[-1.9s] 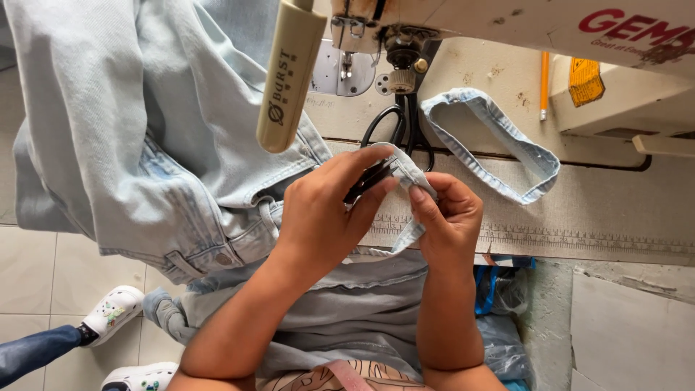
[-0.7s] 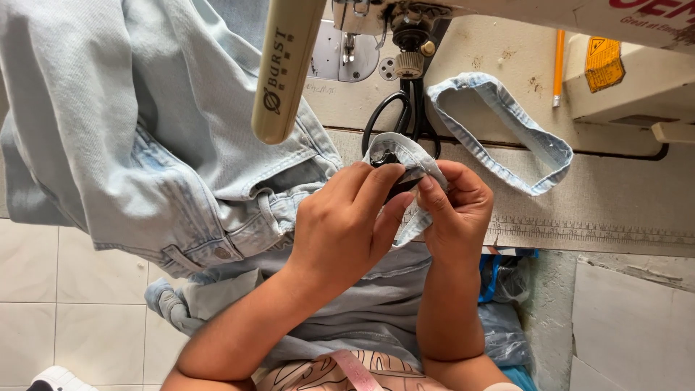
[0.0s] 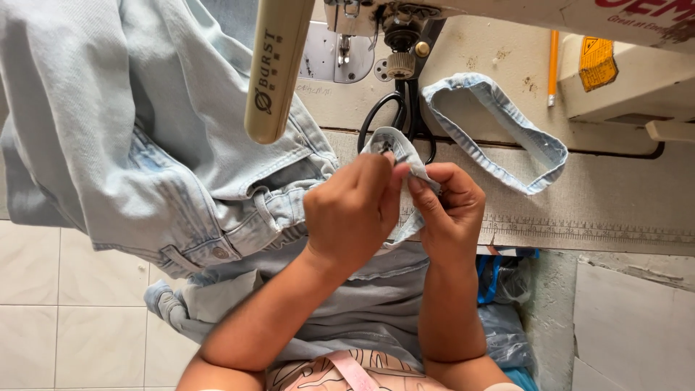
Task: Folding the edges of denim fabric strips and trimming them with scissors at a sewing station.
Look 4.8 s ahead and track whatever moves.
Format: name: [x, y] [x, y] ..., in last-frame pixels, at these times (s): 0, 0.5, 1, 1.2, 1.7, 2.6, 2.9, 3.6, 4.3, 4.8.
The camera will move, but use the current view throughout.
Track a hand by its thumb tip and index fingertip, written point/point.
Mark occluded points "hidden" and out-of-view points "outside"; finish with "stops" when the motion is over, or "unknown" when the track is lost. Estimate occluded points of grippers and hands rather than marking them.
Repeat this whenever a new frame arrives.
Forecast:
light blue denim hem strip: [416, 168] [431, 169] [419, 172] [428, 165] [424, 162] [420, 169] [413, 169] [418, 161] [419, 162] [415, 166]
small black thread snips: [389, 160] [394, 170] [375, 149] [387, 171] [395, 183] [376, 164] [376, 148] [390, 181] [372, 169] [342, 129]
left hand: [405, 166]/[384, 177] [416, 163]/[415, 157] [390, 146]/[373, 138] [414, 184]/[396, 145] [405, 183]/[406, 163] [402, 157]/[401, 144] [374, 138]/[376, 130] [398, 182]/[389, 168] [401, 166]/[384, 159] [351, 127]/[349, 123]
right hand: [412, 177]/[418, 174] [426, 179]/[421, 170] [419, 185]/[419, 179] [429, 181]/[426, 174] [423, 178]/[427, 165] [409, 180]/[417, 170] [406, 180]/[410, 170] [419, 176]/[419, 163] [421, 177]/[419, 165] [420, 183]/[418, 170]

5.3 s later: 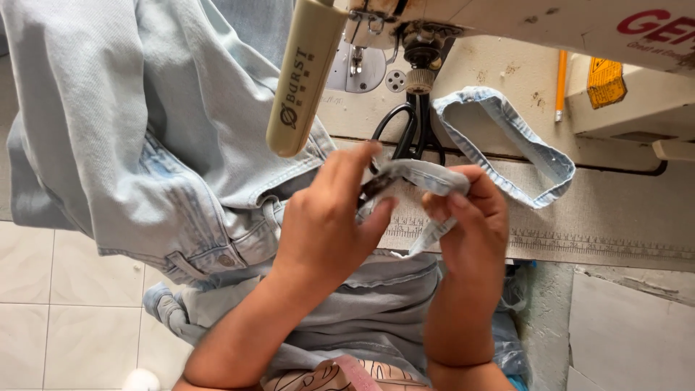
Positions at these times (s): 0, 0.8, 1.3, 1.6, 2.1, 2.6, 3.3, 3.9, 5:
light blue denim hem strip: [431, 177] [370, 167] [372, 161] [374, 165] [372, 168] [368, 168] [381, 180] [391, 163] [388, 161]
small black thread snips: [371, 190] [278, 128] [368, 207] [369, 201] [374, 192] [369, 203] [352, 170] [370, 190] [377, 191]
left hand: [389, 194]/[376, 157] [305, 116]/[280, 90] [373, 210]/[371, 166] [371, 205]/[369, 164] [371, 198]/[371, 167] [378, 200]/[382, 179] [355, 173]/[353, 163] [376, 201]/[364, 165] [384, 193]/[374, 171]
right hand: [455, 197]/[451, 178] [405, 188]/[393, 183] [395, 187]/[388, 184] [388, 192]/[381, 192] [381, 197]/[376, 202] [393, 194]/[383, 205] [399, 190]/[389, 201] [405, 186]/[396, 187] [400, 186]/[390, 181]

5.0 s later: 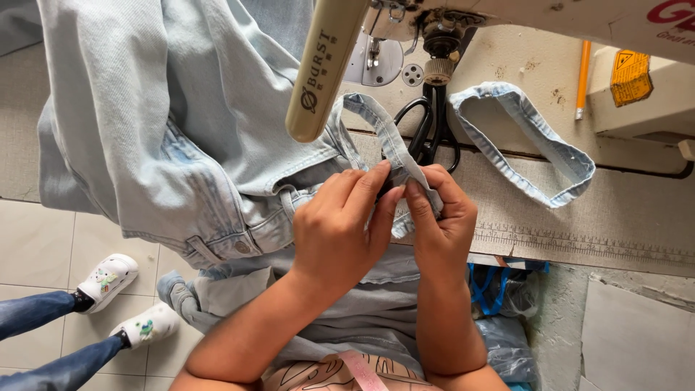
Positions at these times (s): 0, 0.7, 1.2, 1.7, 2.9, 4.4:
light blue denim hem strip: [400, 155] [413, 156] [404, 168] [402, 156] [380, 154] [392, 162]
small black thread snips: [388, 185] [383, 184] [387, 149] [388, 189] stops
left hand: [395, 187]/[385, 165] [410, 183]/[407, 147] [366, 142]/[376, 137] [394, 196]/[385, 172] [381, 180]/[393, 174] [393, 192]/[387, 176]
right hand: [411, 181]/[401, 177] [424, 186]/[416, 185] [409, 178]/[401, 180] [416, 180]/[418, 172] [406, 191]/[407, 188] [408, 187]/[406, 181]

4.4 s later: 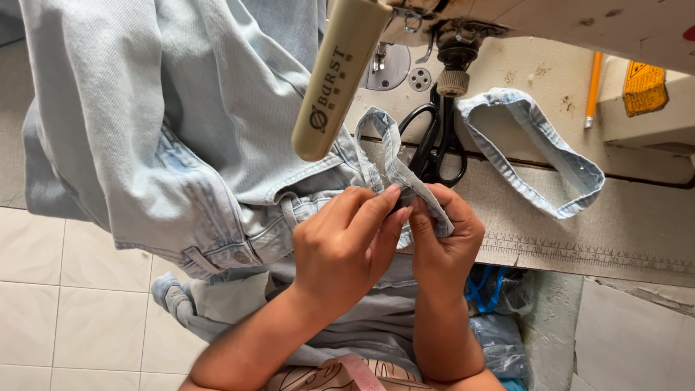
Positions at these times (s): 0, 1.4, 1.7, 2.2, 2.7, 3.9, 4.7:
light blue denim hem strip: [399, 174] [415, 164] [415, 165] [413, 165] [414, 171] [423, 174] [426, 172]
small black thread snips: [397, 203] [398, 188] [401, 196] [410, 192] [407, 196] [389, 137] [410, 207]
left hand: [401, 207]/[395, 189] [403, 202]/[392, 162] [411, 210]/[396, 183] [415, 202]/[399, 185] [420, 199]/[403, 196] [390, 138]/[387, 137] [422, 208]/[413, 186]
right hand: [414, 198]/[412, 191] [436, 194]/[427, 183] [432, 194]/[426, 181] [422, 195]/[425, 181] [432, 200]/[425, 190] [434, 198]/[420, 210] [435, 198]/[420, 198]

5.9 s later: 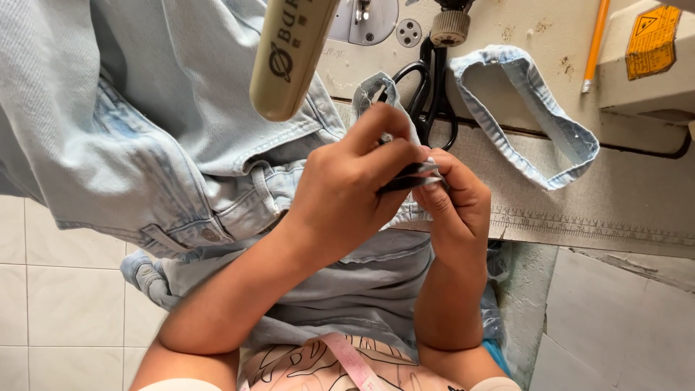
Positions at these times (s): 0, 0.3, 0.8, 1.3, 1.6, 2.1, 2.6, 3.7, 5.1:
light blue denim hem strip: [408, 130] [391, 117] [440, 113] [453, 166] [401, 174] [429, 130] [403, 134] [388, 133] [390, 136]
small black thread snips: [406, 178] [427, 186] [406, 216] [375, 197] [382, 146] [379, 168] [385, 165] [391, 190] [387, 195]
left hand: [415, 164]/[414, 158] [411, 144]/[405, 159] [403, 218]/[411, 193] [403, 205]/[399, 194] [372, 123]/[375, 114] [415, 163]/[414, 157] [399, 187]/[399, 139] [389, 198]/[397, 169] [387, 201]/[388, 169]
right hand: [427, 178]/[412, 179] [426, 181]/[412, 171] [468, 154]/[472, 99] [485, 222]/[457, 165] [421, 196]/[403, 186] [425, 208]/[414, 198] [427, 196]/[425, 205] [409, 190]/[399, 187] [407, 191]/[403, 188]

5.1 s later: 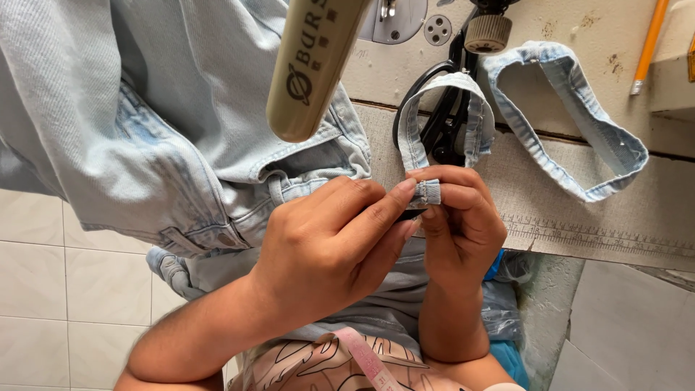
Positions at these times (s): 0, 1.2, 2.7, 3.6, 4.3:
small black thread snips: [407, 213] [385, 177] [378, 217] [397, 211] [394, 221]
left hand: [408, 219]/[409, 184] [376, 158]/[383, 151] [416, 219]/[415, 197] [416, 215]/[412, 184] [407, 225]/[409, 196]
right hand: [430, 205]/[425, 199] [428, 204]/[423, 204] [425, 218]/[424, 221] [441, 214]/[434, 201] [434, 210]/[430, 198]

